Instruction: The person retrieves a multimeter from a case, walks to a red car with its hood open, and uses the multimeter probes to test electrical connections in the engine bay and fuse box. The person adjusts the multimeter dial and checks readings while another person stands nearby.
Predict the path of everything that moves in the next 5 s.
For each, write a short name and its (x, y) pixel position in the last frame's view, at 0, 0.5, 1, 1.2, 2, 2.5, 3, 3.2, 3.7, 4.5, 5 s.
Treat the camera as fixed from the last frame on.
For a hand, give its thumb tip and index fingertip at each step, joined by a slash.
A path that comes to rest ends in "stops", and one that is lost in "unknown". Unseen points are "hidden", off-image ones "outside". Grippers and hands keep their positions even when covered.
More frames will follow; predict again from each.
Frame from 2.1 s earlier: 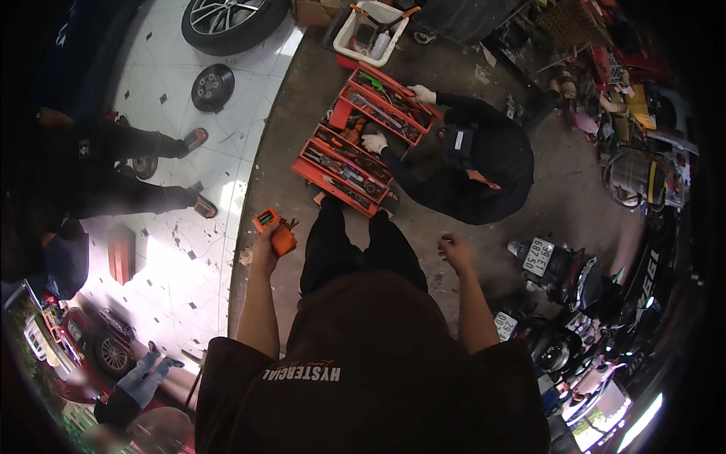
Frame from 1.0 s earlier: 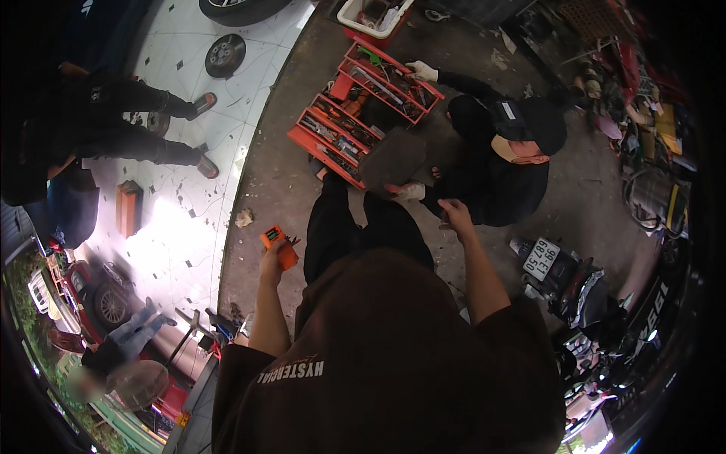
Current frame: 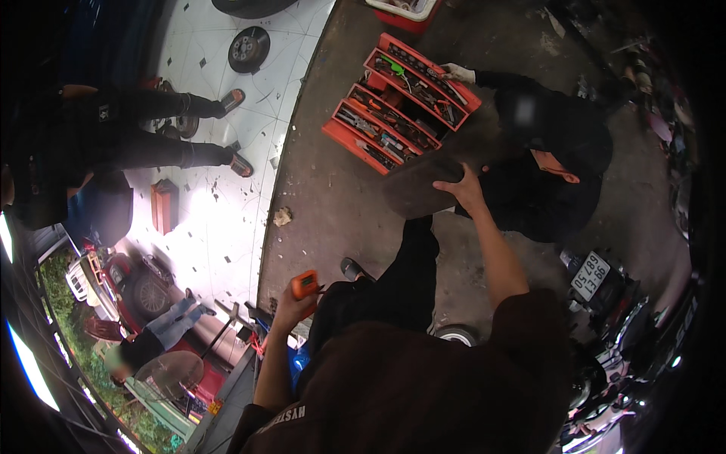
small orange multimeter: (305, 288) (314, 347) (325, 403) (338, 413) (377, 416) (378, 413) (380, 415) (381, 412) (382, 404) (384, 392) (284, 409)
dark zippered case: (422, 187) (265, 249) (223, 317) (238, 309) (291, 366) (286, 340) (288, 339) (300, 367) (298, 402) (306, 366) (239, 386)
left hand: (316, 294)/(310, 281) (321, 399)/(344, 394) (190, 342)/(190, 329) (199, 326)/(200, 302) (271, 361)/(275, 344) (240, 344)/(241, 321) (252, 348)/(248, 333) (254, 364)/(249, 355) (269, 406)/(262, 399) (275, 348)/(274, 343) (225, 366)/(226, 362)
right hand: (436, 185)/(450, 163) (309, 236)/(311, 220) (250, 312)/(257, 288) (254, 336)/(256, 306) (291, 378)/(293, 335) (285, 361)/(297, 319) (298, 348)/(304, 314) (331, 345)/(324, 319) (356, 359)/(327, 331) (340, 344)/(337, 302) (257, 382)/(246, 353)

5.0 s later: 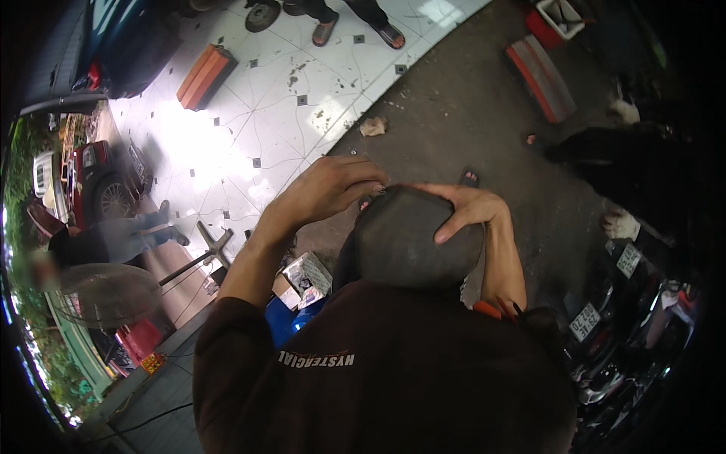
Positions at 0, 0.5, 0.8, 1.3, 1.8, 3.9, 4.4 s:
small orange multimeter: (488, 309) (435, 287) (415, 176) (262, 43) (145, 65) (153, 8) (112, 44)
dark zippered case: (414, 238) (344, 188) (288, 106) (177, 55) (124, 51) (119, 48) (93, 90)
left hand: (378, 189)/(381, 182) (323, 100)/(335, 80) (231, 106)/(256, 99) (143, 63)/(160, 51) (104, 66)/(114, 53) (94, 54)/(102, 49) (71, 117)/(76, 113)
right hand: (437, 246)/(404, 193) (348, 170)/(354, 149) (296, 60)/(308, 77) (194, 14)/(197, 20) (143, 14)/(147, 18) (140, 26)/(137, 42) (106, 71)/(110, 83)

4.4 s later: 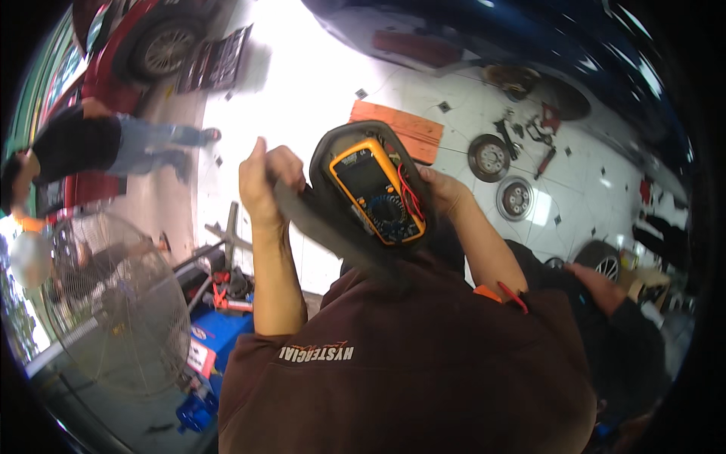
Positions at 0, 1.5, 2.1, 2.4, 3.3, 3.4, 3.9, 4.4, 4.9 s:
small orange multimeter: (489, 293) outside outside outside outside outside outside outside outside
dark zippered case: (365, 193) outside outside outside outside outside outside stops
large yellow multimeter: (377, 192) hidden hidden hidden hidden hidden hidden outside outside
red and black test leads: (410, 193) hidden hidden hidden hidden hidden hidden outside outside
left hand: (249, 144)/(282, 188) outside outside outside outside outside outside outside outside
right hand: (414, 162)/(382, 166) outside outside outside outside outside outside outside outside

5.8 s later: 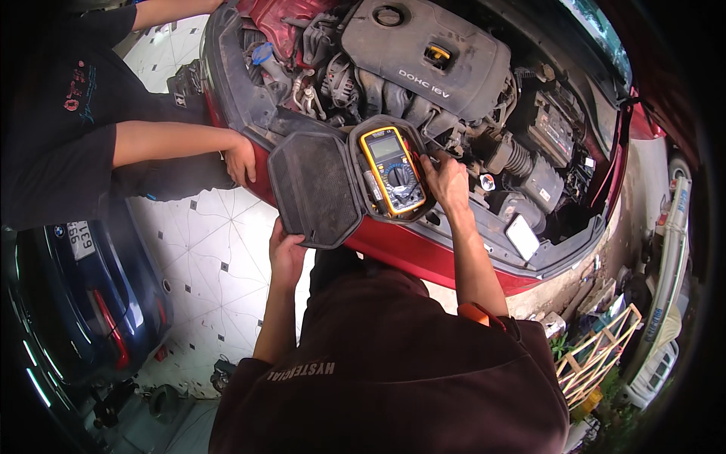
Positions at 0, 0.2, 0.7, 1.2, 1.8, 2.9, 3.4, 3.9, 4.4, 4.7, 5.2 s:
small orange multimeter: (473, 313) (471, 310) (477, 305) (482, 316) (478, 337) (503, 336) (503, 338) (498, 340) (474, 344) (495, 343) (395, 184)
large yellow multimeter: (391, 170) (393, 168) (405, 172) (497, 173) (511, 208) (504, 174) (452, 204) (456, 206) (543, 216) (547, 200) (500, 226)
red and black test leads: (420, 168) (420, 168) (420, 168) (420, 168) (409, 168) (431, 192) (459, 228) (478, 255) (492, 276) (472, 258) (435, 226)
left hand: (300, 237)/(296, 208) (317, 245)/(310, 219) (275, 213)/(264, 201) (378, 159)/(375, 146) (412, 159)/(405, 153) (415, 189)/(429, 183) (427, 137)/(440, 147) (441, 138)/(448, 148) (485, 306)/(490, 301) (482, 358)/(496, 350) (399, 194)/(388, 180)
right hand: (423, 159)/(436, 159) (389, 160)/(413, 138) (405, 159)/(408, 142) (529, 169)/(489, 138) (538, 206)/(506, 174) (465, 199)/(521, 153) (502, 172)/(469, 159) (495, 171)/(467, 162) (564, 215)/(556, 200) (567, 198)/(558, 182) (522, 213)/(508, 204)

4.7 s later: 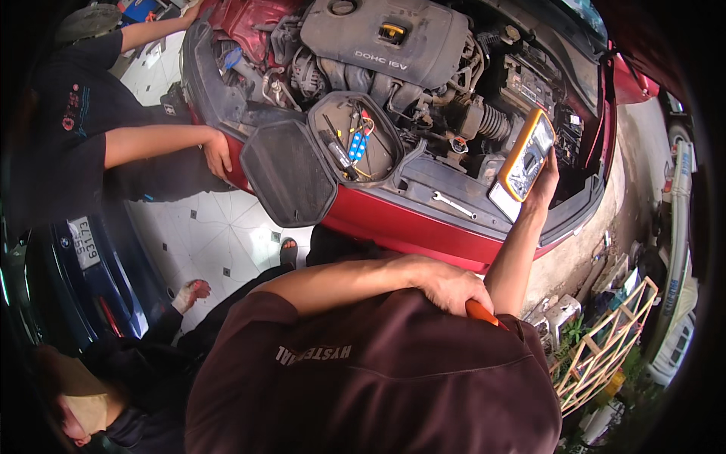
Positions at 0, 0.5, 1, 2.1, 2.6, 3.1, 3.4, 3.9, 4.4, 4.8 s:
small orange multimeter: (481, 311) (340, 146) (377, 150) stops
large yellow multimeter: (528, 155) (481, 190) (493, 217) (450, 214) (442, 230) (493, 222) (521, 177) (449, 175) (474, 200) (474, 200)
red and black test leads: (439, 214) (392, 186) (347, 162) (336, 336) (346, 324) (363, 318) (417, 312) (470, 340) (500, 327) (504, 324)
left hand: (466, 330)/(485, 321) (347, 156)/(338, 146) (350, 158)/(340, 151) (334, 324)/(341, 322) (321, 309)/(337, 301) (330, 297)/(353, 295) (389, 296)/(411, 295) (449, 329)/(466, 322) (471, 311)/(491, 313) (481, 295)/(487, 296)
right hand: (549, 149)/(535, 134) (503, 174)/(486, 167) (513, 205)/(497, 195) (465, 185)/(443, 188) (463, 203)/(441, 198) (519, 201)/(499, 195) (542, 156)/(526, 150) (445, 151)/(437, 144) (495, 289)/(475, 284) (506, 298)/(499, 293)

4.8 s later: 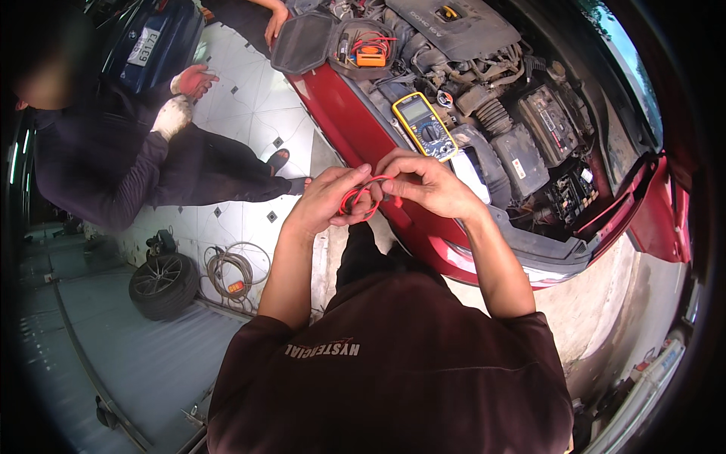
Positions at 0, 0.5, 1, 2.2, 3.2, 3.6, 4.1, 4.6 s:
red and black test leads: (363, 197) (371, 140) (428, 147) (401, 142) (440, 160) (464, 190) (526, 218) (495, 226)
left hand: (361, 163)/(374, 187) (272, 158)/(283, 147) (280, 168)/(283, 166) (367, 129)/(392, 124) (402, 161)/(414, 141) (398, 170)/(412, 173) (299, 140)/(309, 142) (406, 200)/(415, 198)
right hand: (387, 187)/(385, 183) (533, 114)/(524, 119) (593, 152)/(588, 147) (413, 170)/(412, 145) (452, 187)/(453, 147) (520, 190)/(505, 190) (560, 241)/(550, 244) (508, 256)/(508, 255)

